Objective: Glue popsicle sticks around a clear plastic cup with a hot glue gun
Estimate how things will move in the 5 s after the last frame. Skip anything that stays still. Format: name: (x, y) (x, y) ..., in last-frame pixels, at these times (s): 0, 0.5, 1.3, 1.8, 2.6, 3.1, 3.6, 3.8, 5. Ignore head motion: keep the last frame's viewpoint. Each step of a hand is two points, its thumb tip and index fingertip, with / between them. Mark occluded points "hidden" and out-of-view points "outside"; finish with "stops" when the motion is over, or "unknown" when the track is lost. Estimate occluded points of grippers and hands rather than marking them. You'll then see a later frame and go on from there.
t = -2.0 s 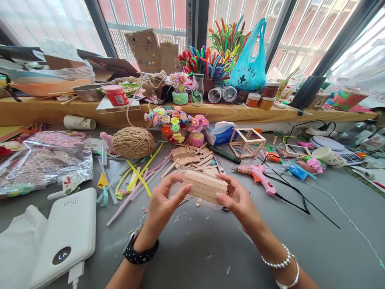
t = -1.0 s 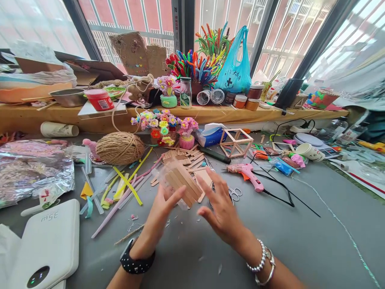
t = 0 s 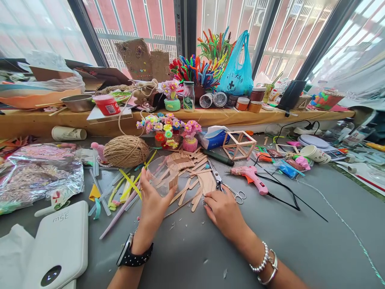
left hand: (177, 184)/(145, 167) (179, 200)/(183, 183) (195, 197)/(192, 183) (203, 197)/(196, 188) (200, 195)/(194, 206) (202, 199)/(192, 213) (206, 204)/(192, 216) (207, 205)/(192, 218) (201, 198)/(191, 213)
right hand: (207, 204)/(203, 204) (202, 212)/(193, 211) (209, 205)/(198, 206) (203, 220)/(191, 220) (196, 219)/(202, 224) (191, 225)/(195, 229) (198, 223)/(200, 238) (200, 224)/(200, 239) (194, 219)/(196, 226)

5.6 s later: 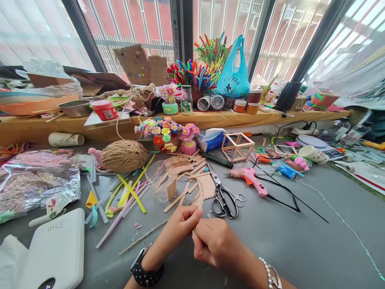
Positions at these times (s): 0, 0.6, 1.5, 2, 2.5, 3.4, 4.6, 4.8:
wooden popsicle stick: (199, 211) (195, 213) (191, 208) (192, 205) stops
left hand: (206, 210)/(191, 224) (202, 207)/(192, 225) (190, 201)/(185, 216) (194, 201)/(186, 216) (193, 200)/(189, 221) (195, 202)/(190, 221) (198, 204)/(189, 220) (197, 205)/(187, 220)
right hand: (199, 232)/(198, 248) (197, 228)/(202, 246) (200, 223)/(195, 229) (203, 224)/(196, 230) (198, 226)/(197, 236) (204, 220)/(202, 227) (201, 225)/(199, 232) (201, 228)/(199, 236)

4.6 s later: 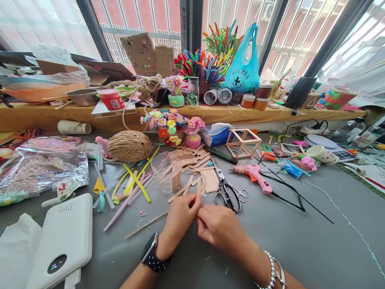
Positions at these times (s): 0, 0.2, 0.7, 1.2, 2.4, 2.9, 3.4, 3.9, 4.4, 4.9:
wooden popsicle stick: (199, 197) (197, 197) (200, 199) (203, 203) (204, 199) (203, 198) (205, 197) (205, 195) (209, 196) (215, 201)
left hand: (201, 195)/(192, 211) (200, 197)/(190, 210) (205, 195)/(203, 215) (210, 199)/(213, 197) (205, 202)/(209, 195) (203, 202)/(207, 192) (206, 203)/(209, 196) (206, 203)/(209, 191) (202, 202)/(212, 188) (212, 212)/(218, 191)
right hand: (203, 216)/(201, 222) (204, 219)/(202, 226) (221, 192)/(221, 202) (216, 190)/(211, 182) (215, 191)/(209, 188) (214, 192)/(208, 184) (216, 193)/(209, 186) (216, 194)/(208, 184) (221, 184)/(218, 201) (226, 189)/(220, 200)

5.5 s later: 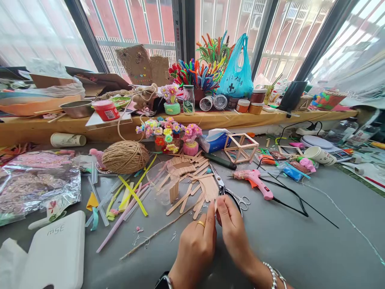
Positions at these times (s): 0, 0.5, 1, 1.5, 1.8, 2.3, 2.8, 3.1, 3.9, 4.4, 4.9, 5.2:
wooden popsicle stick: (215, 209) (215, 212) (212, 210) (210, 210) (210, 210) (210, 210) (211, 209) (211, 211) (206, 205) (189, 212) (186, 212) (192, 214)
left hand: (211, 223)/(214, 205) (214, 226)/(216, 207) (211, 220)/(217, 203) (209, 217)/(209, 207) (211, 220)/(210, 208) (207, 216)/(208, 224) (211, 215)/(216, 229) (214, 214)/(215, 237) (194, 209)/(206, 213) (200, 208)/(204, 204) (194, 207)/(201, 212) (197, 208)/(203, 217)
right hand: (219, 201)/(216, 215) (221, 202)/(217, 214) (216, 200)/(213, 210) (213, 199)/(213, 212) (214, 199)/(214, 213) (215, 199)/(215, 211) (218, 200)/(216, 211) (219, 200)/(216, 212) (228, 194)/(231, 211) (215, 202)/(214, 213) (208, 211)/(199, 209) (206, 214)/(198, 213)

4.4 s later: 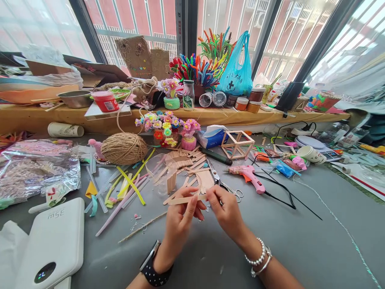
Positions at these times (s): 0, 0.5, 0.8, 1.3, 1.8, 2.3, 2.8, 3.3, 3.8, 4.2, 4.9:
left hand: (195, 196)/(199, 193) (190, 196)/(197, 201) (193, 197)/(198, 206) (188, 195)/(195, 204) (189, 196)/(195, 205) (196, 199)/(201, 203) (199, 201)/(199, 213) (199, 196)/(199, 223) (203, 196)/(200, 222) (202, 196)/(199, 220) (203, 195)/(206, 201)
right hand: (210, 191)/(208, 202) (203, 200)/(194, 199) (201, 203)/(194, 203) (200, 202)/(194, 206) (200, 202)/(194, 207) (201, 203)/(204, 210) (201, 204)/(205, 209) (202, 203)/(204, 211) (204, 205)/(207, 218) (202, 204)/(203, 215) (209, 195)/(208, 203)

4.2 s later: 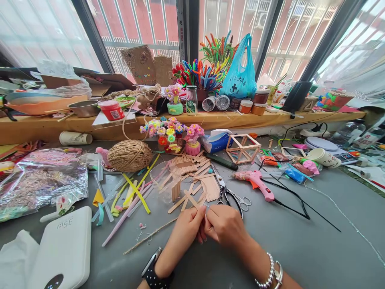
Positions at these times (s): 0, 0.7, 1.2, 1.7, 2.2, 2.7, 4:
wooden popsicle stick: (196, 205) (193, 204) (209, 204) (213, 207) (216, 213) (214, 211) (209, 210)
left hand: (208, 205)/(205, 231) (209, 205)/(212, 210) (207, 211)/(214, 200) (212, 217)/(215, 205) (217, 220)/(221, 227) (214, 217)/(216, 232) (213, 210)/(212, 224)
right hand: (208, 213)/(209, 225) (215, 205)/(214, 212) (223, 191)/(217, 204) (222, 195)/(221, 210) (223, 197)/(222, 211) (220, 198)/(219, 212) (219, 197)/(215, 213)

